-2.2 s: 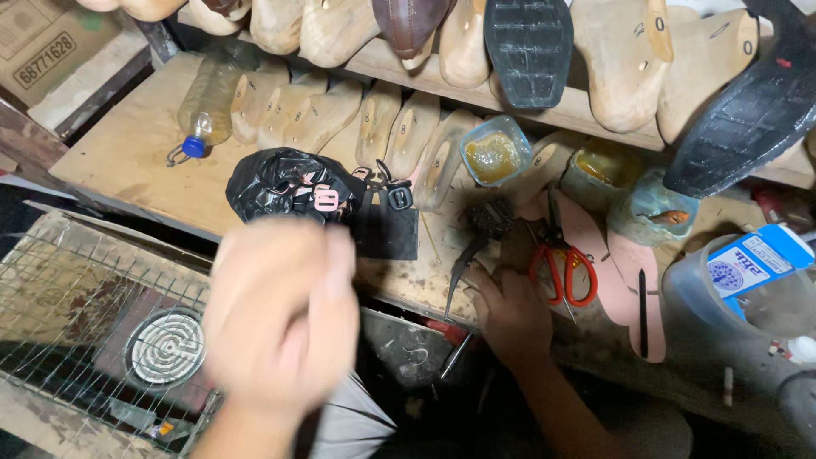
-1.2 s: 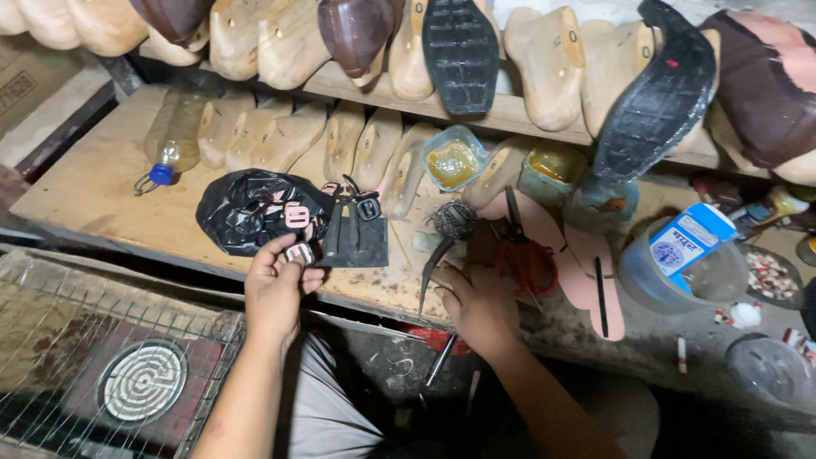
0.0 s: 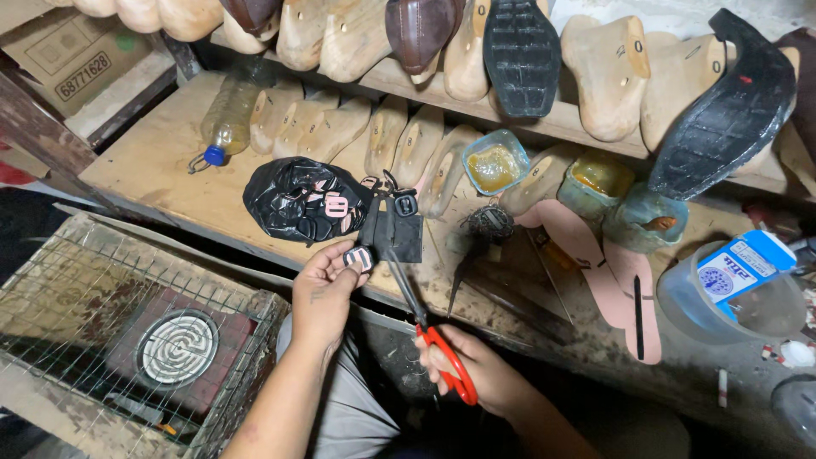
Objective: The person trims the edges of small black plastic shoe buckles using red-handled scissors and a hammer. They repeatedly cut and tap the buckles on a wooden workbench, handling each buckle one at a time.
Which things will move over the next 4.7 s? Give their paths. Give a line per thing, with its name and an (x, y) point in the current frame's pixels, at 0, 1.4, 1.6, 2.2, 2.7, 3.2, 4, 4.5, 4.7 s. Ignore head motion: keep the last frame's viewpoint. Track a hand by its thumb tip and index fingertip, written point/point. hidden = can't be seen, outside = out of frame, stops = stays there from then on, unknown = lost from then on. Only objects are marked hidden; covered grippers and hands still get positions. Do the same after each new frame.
red-handled scissors: (423, 325) (412, 322) (407, 326) (404, 328) (397, 333) (394, 333) (397, 338) stops
small black buckle with pink backing: (358, 260) (376, 273) (373, 270) (372, 270) (369, 270) (363, 270) (363, 274) (371, 270) (370, 270)
left hand: (357, 263)/(354, 243) (377, 275)/(377, 272) (371, 271)/(371, 266) (369, 272)/(371, 268) (369, 272)/(369, 269) (357, 273)/(357, 267) (357, 280)/(357, 264) (359, 269)/(359, 264) (358, 269)/(359, 264)
right hand: (432, 352)/(420, 345) (416, 335)/(411, 351) (407, 338)/(405, 351) (400, 342)/(405, 359) (389, 346)/(396, 359) (385, 349)/(396, 358) (402, 352)/(391, 363) (401, 350)/(403, 362) (399, 351)/(405, 365)

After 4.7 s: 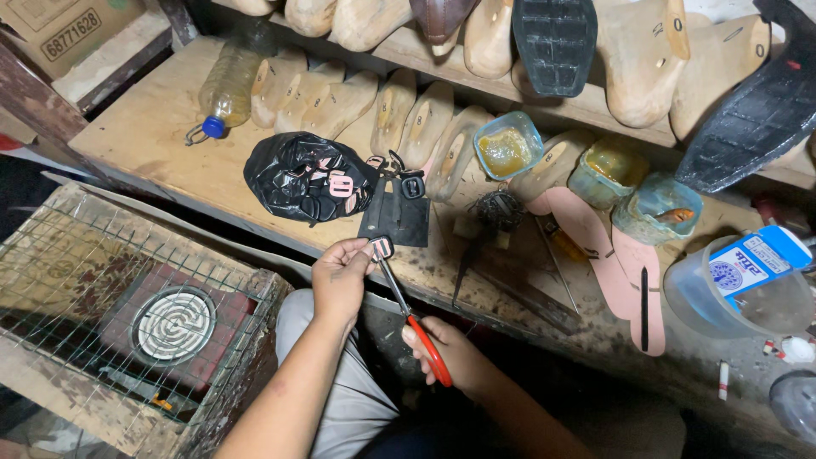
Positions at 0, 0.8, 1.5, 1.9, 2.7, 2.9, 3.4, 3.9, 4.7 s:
red-handled scissors: (409, 317) (407, 308) (408, 308) (411, 308) (419, 305) (422, 303) (428, 308) (432, 309) (420, 298)
left hand: (368, 247)/(369, 242) (371, 245)/(373, 240) (371, 248)/(372, 241) (374, 249)/(373, 241) (379, 247)/(383, 240) (381, 245)/(386, 242) (378, 245)/(383, 227) (387, 249)/(391, 233) (386, 248)/(392, 235)
right hand: (407, 330)/(413, 345) (401, 322)/(404, 334) (401, 320)/(407, 332) (404, 321)/(410, 336) (420, 317)/(415, 330) (425, 314)/(417, 329) (430, 321)/(424, 334) (431, 323)/(433, 335) (417, 308)/(420, 325)

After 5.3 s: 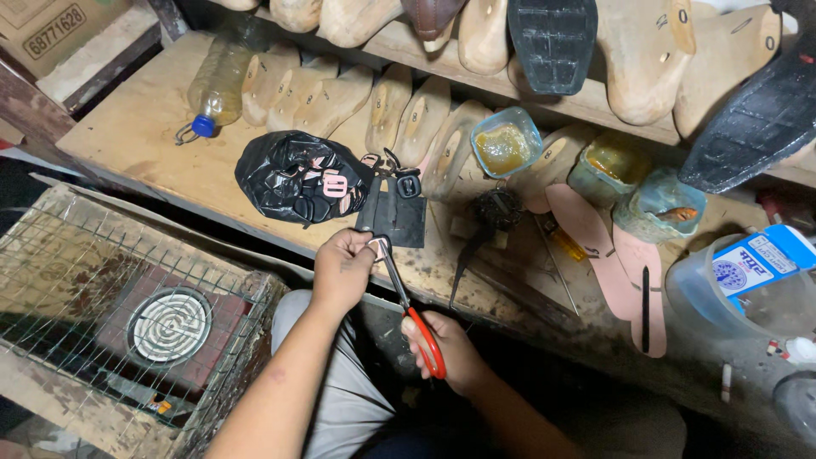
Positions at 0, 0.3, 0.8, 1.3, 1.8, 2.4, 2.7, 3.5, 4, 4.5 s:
left hand: (376, 244)/(375, 242) (379, 245)/(379, 243) (379, 246)/(380, 243) (379, 249)/(381, 243) (362, 248)/(360, 226) (368, 242)/(370, 241) (372, 243)/(374, 236) (374, 247)/(375, 243) stops

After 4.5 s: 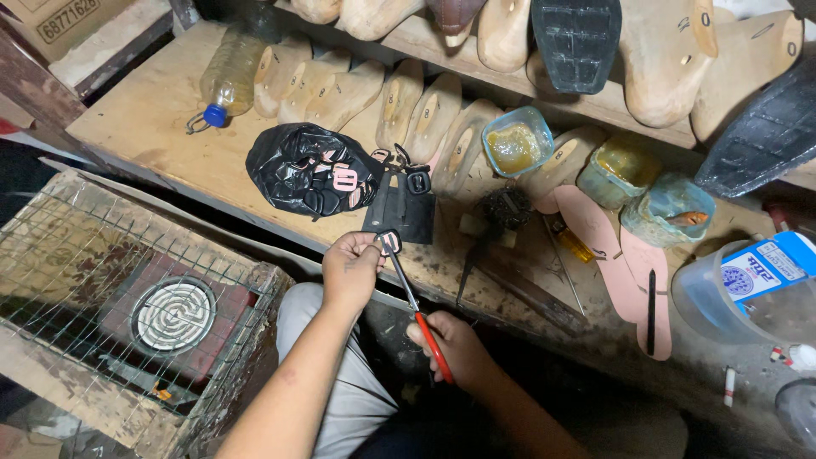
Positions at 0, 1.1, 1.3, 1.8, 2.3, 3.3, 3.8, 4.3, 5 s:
red-handled scissors: (418, 314) (433, 322) (432, 322) (431, 321) (435, 320) (435, 321) (434, 327) (427, 321) (440, 325)
left hand: (379, 243)/(380, 241) (377, 248)/(377, 224) (379, 247)/(377, 234) (371, 236)/(373, 235) (367, 240)/(371, 232) (369, 240)/(377, 232) (369, 243)/(376, 233) (378, 245)/(379, 232) (371, 241)/(381, 249)
right hand: (410, 328)/(415, 338) (440, 341)/(421, 345) (437, 346)/(420, 344) (435, 351)/(421, 339) (443, 341)/(427, 342) (431, 339)/(430, 341) (427, 346)/(432, 346) (433, 351)/(421, 343) (441, 349)/(435, 341)

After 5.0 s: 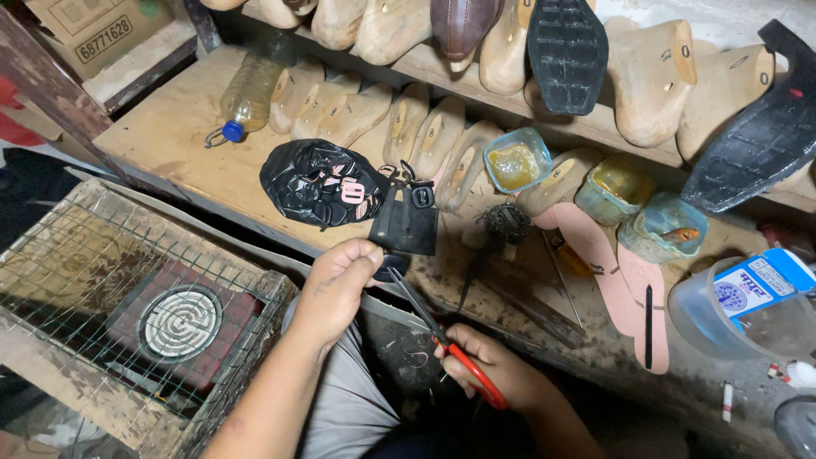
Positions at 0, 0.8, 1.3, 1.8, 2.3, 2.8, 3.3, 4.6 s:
small black buckle with pink backing: (391, 268) (389, 270) (381, 264) (390, 260) (388, 267) (389, 269) (381, 252) (396, 272)
right hand: (444, 365)/(438, 356) (430, 367)/(448, 365) (427, 375)/(451, 370) (432, 367)/(424, 355) (439, 361)/(429, 361) (435, 360)/(436, 363) (432, 368)/(435, 364) (439, 366)/(433, 359)

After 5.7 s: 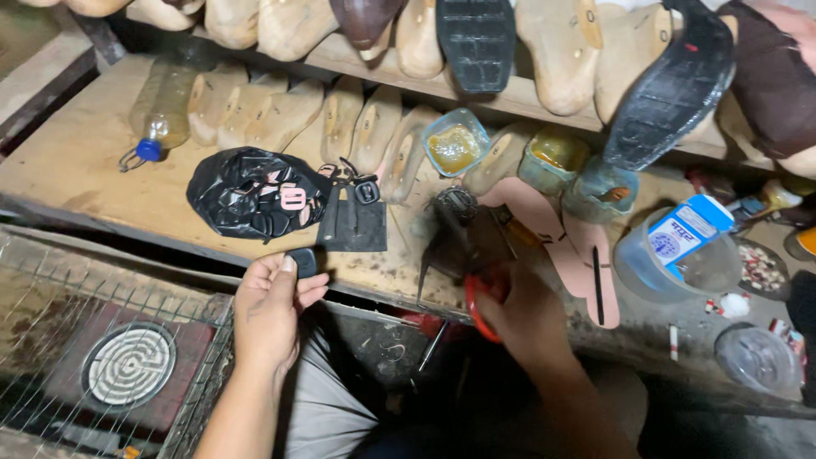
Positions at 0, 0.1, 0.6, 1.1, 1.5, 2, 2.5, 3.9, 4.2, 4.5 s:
red-handled scissors: (473, 268) (516, 230) (526, 230) (528, 237) stops
small black buckle with pink backing: (301, 263) (303, 267) (347, 272) (371, 280) (376, 284) (373, 287) (380, 273) (374, 286) stops
left hand: (288, 259)/(299, 257) (303, 269)/(304, 253) (347, 279)/(346, 261) (369, 288)/(371, 273) (370, 303)/(377, 283) (371, 299)/(372, 271) (376, 304)/(370, 257) (366, 290)/(369, 266) (371, 299)/(370, 270) (367, 305)/(370, 275)
right hand: (476, 293)/(492, 281) (508, 257)/(533, 243) (525, 252)/(539, 252) (398, 283)/(392, 263) (387, 287)/(382, 271) (388, 302)/(378, 284) (394, 289)/(389, 288) (387, 297)/(387, 286) (392, 300)/(389, 289) (387, 305)/(376, 292)

